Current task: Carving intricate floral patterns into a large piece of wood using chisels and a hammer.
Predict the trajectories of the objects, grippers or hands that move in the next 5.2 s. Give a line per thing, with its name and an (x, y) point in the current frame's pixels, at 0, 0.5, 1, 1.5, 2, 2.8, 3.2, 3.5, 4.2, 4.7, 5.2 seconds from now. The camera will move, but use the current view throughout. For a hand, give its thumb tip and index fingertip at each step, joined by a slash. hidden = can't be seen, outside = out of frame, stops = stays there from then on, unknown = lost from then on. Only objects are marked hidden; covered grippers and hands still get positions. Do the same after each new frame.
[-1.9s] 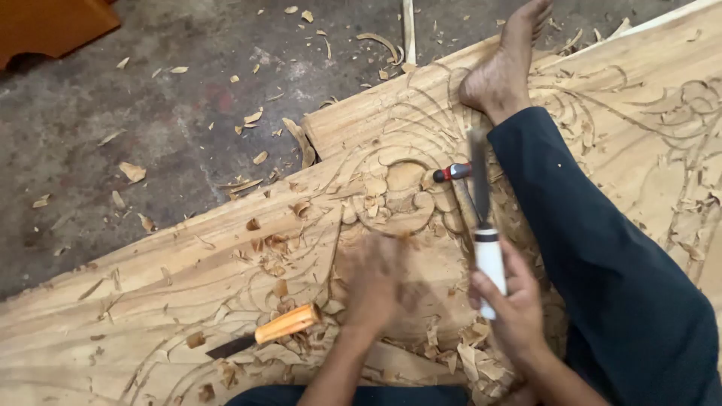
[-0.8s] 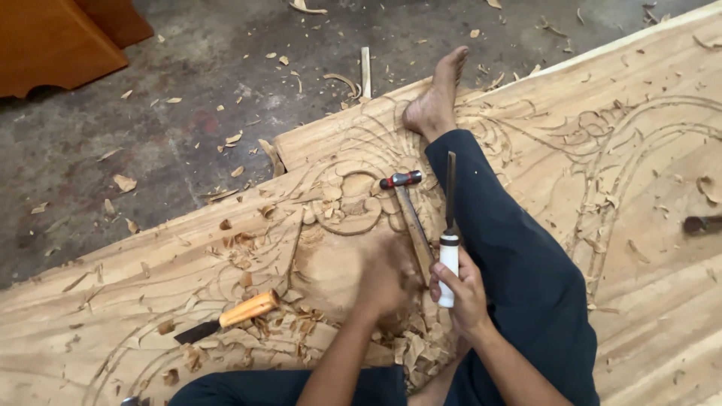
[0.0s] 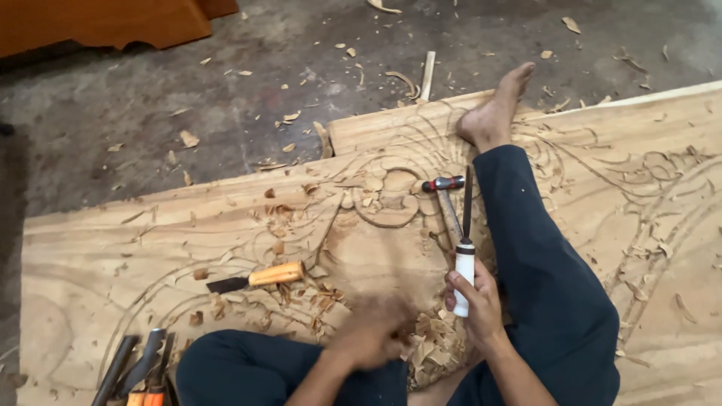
white-handled chisel: (466, 244) (447, 247) (441, 247) (413, 264) (373, 263) (355, 263) (370, 260) (363, 260) (320, 243) (323, 242) (280, 274)
left hand: (405, 352)/(414, 313) (365, 262)/(346, 234) (409, 334)/(414, 299) (403, 356)/(403, 345) (370, 260)/(374, 263) (362, 256)/(360, 264) (372, 255)/(372, 264) (364, 254)/(367, 259) (322, 239)/(329, 241) (338, 243)/(324, 239) (294, 281)/(288, 269)
right hand: (452, 273)/(451, 255) (437, 278)/(435, 259) (429, 279)/(436, 258) (415, 292)/(414, 269) (375, 280)/(381, 257) (365, 282)/(368, 261) (375, 283)/(380, 260) (371, 283)/(375, 258) (378, 187)/(368, 166) (419, 296)/(389, 276) (342, 302)/(316, 286)

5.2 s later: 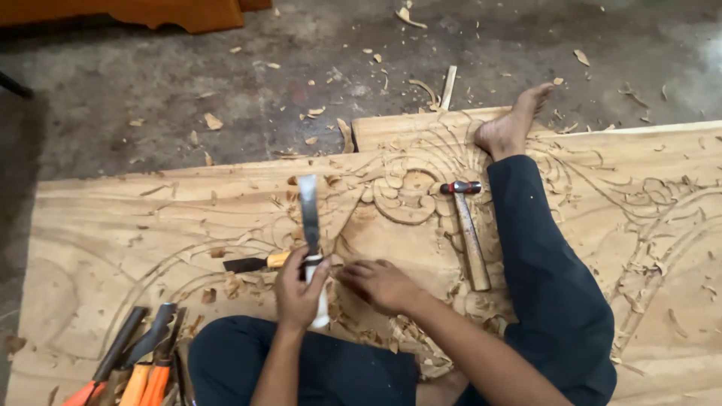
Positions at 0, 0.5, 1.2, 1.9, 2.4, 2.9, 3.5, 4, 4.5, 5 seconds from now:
white-handled chisel: (312, 254) (290, 263) (407, 274) (418, 254) (419, 264) (382, 290) (427, 245) (429, 240) (421, 242) (421, 242)
bright orange-handled chisel: (162, 362) (162, 362) (162, 362) (162, 362) (162, 362) (162, 362) (162, 362) (159, 370) (120, 381) (289, 215)
left hand: (326, 262)/(320, 250) (302, 263)/(297, 258) (392, 294)/(384, 275) (384, 312)/(369, 286) (366, 292)/(354, 264) (363, 273)/(374, 282) (221, 299)/(218, 289) (181, 401)/(164, 404) (141, 380)/(97, 368) (313, 201)/(300, 195)
right hand: (364, 290)/(340, 272) (422, 327)/(412, 316) (403, 319)/(396, 288) (411, 289)/(414, 271) (419, 298)/(420, 269) (395, 308)/(391, 281) (431, 275)/(440, 248) (436, 269)/(443, 245) (466, 263)/(479, 232) (456, 258)/(461, 249)

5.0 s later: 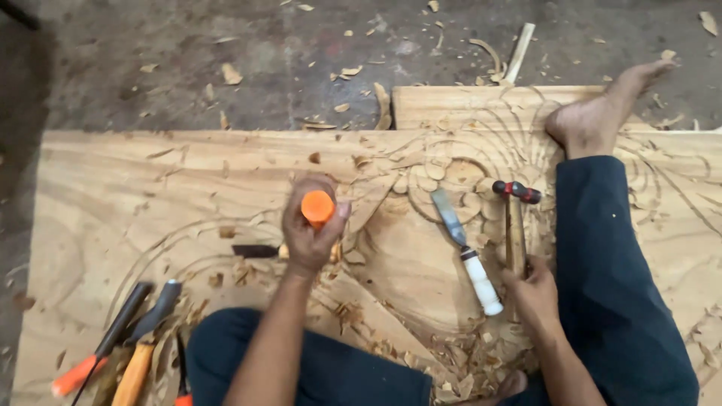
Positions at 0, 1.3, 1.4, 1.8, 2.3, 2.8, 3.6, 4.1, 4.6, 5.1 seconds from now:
red-headed ball-peen hammer: (516, 242) (425, 282) (418, 275) (450, 263) (457, 289) (439, 269) (468, 304) (432, 259) (456, 251) (438, 299)
bright orange-handled chisel: (317, 211) (366, 254) (358, 251) (333, 237) (354, 253) (330, 223) (359, 254) (314, 218) (340, 219) (364, 248)
left hand: (348, 201)/(333, 193) (384, 256)/(379, 246) (388, 260)/(386, 245) (359, 233)/(349, 237) (378, 247)/(364, 250) (345, 223)/(336, 210) (386, 242)/(373, 244) (337, 204)/(326, 203) (369, 220)/(356, 220) (389, 241)/(374, 243)
right hand: (506, 272)/(512, 260) (453, 307)/(449, 274) (452, 308)/(449, 274) (457, 295)/(462, 271) (457, 305)/(460, 277) (450, 296)/(453, 271) (457, 317)/(469, 282) (444, 286)/(444, 261) (446, 274)/(453, 257) (445, 298)/(442, 265)

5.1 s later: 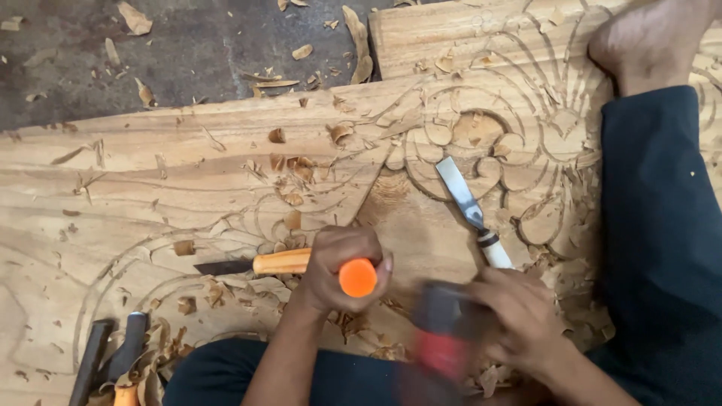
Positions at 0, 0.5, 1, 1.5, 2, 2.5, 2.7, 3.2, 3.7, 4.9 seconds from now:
red-headed ball-peen hammer: (460, 333) (467, 262) (464, 263) (410, 294) (436, 276) (422, 286) (493, 202) (530, 205) stops
bright orange-handled chisel: (357, 276) (321, 265) (315, 253) (347, 265) (320, 257) (318, 301) (338, 292) (419, 289) (412, 283) (418, 276)
left hand: (388, 260)/(369, 269) (355, 247)/(342, 249) (351, 239)/(340, 243) (384, 254)/(372, 256) (354, 237)/(344, 240) (377, 299)/(361, 298) (376, 289)/(361, 276) (454, 311)/(459, 305) (454, 325)/(447, 305) (458, 312)/(458, 295)
right hand: (465, 315)/(460, 279) (472, 284)/(473, 256) (466, 282)/(471, 252) (459, 301)/(456, 266) (471, 289)/(468, 255) (485, 277)/(475, 253) (508, 237)/(519, 209) (485, 278)/(478, 244) (454, 278)/(431, 266) (460, 265)/(439, 253)

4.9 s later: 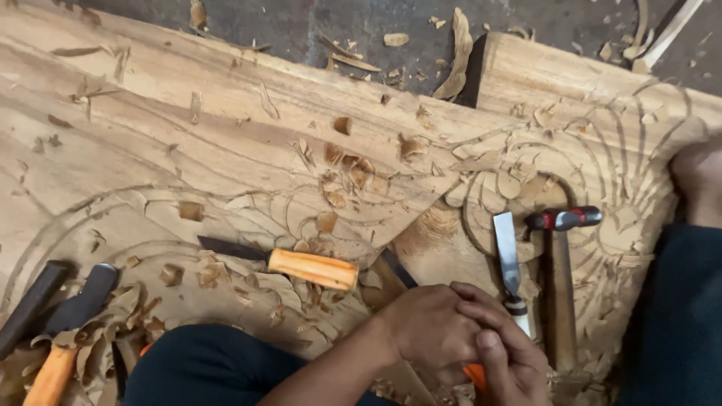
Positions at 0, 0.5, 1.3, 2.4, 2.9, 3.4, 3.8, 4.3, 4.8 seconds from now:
bright orange-handled chisel: (434, 325) (421, 327) (422, 326) (425, 322) (453, 315) (424, 334) (421, 331) (423, 329) (485, 386)
left hand: (464, 375)/(471, 359) (477, 384)/(458, 384) (442, 378)/(439, 365) (471, 374)/(474, 349) (468, 388)/(465, 380) (459, 404)/(448, 392) (454, 386)/(453, 377) (458, 381)/(454, 377) (482, 405)/(517, 398)
right hand: (488, 333)/(466, 309) (481, 371)/(464, 341) (471, 342)/(449, 325) (454, 366)/(441, 339) (470, 378)/(465, 363) (468, 355)/(453, 327) (461, 340)/(443, 318) (474, 331)/(451, 318) (555, 344)/(501, 306)

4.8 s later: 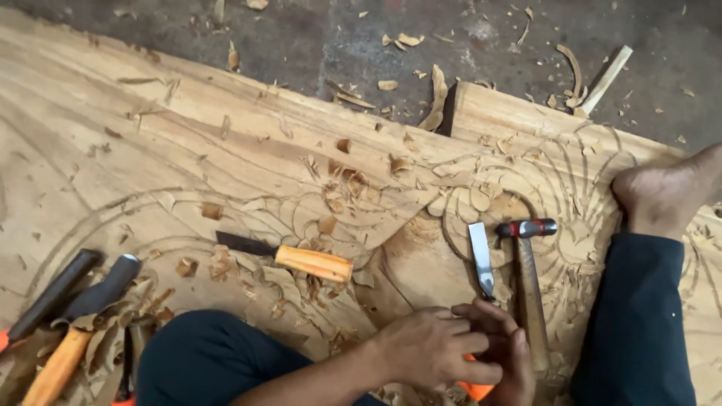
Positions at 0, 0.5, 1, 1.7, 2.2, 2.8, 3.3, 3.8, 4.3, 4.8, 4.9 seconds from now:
bright orange-handled chisel: (465, 367) (358, 219) (377, 255) (337, 227) (330, 233) (331, 235) (341, 247) (400, 331) (423, 307) (562, 381) (585, 390)
left hand: (463, 386)/(492, 374) (389, 218)/(376, 211) (404, 259)/(395, 255) (358, 243)/(353, 208) (366, 245)/(359, 241) (367, 238)/(354, 234) (376, 249)/(363, 246) (429, 321)/(415, 316) (441, 349)/(445, 356) (433, 377)/(455, 352) (423, 388)/(432, 375)
right hand: (524, 329)/(479, 302) (482, 322)/(458, 306) (474, 329)/(457, 311) (452, 245)/(421, 238) (379, 296)/(371, 268) (378, 336)/(369, 306) (401, 369)/(387, 351) outside/(426, 398) outside/(468, 379) (582, 400)/(550, 370) (594, 404)/(564, 375)

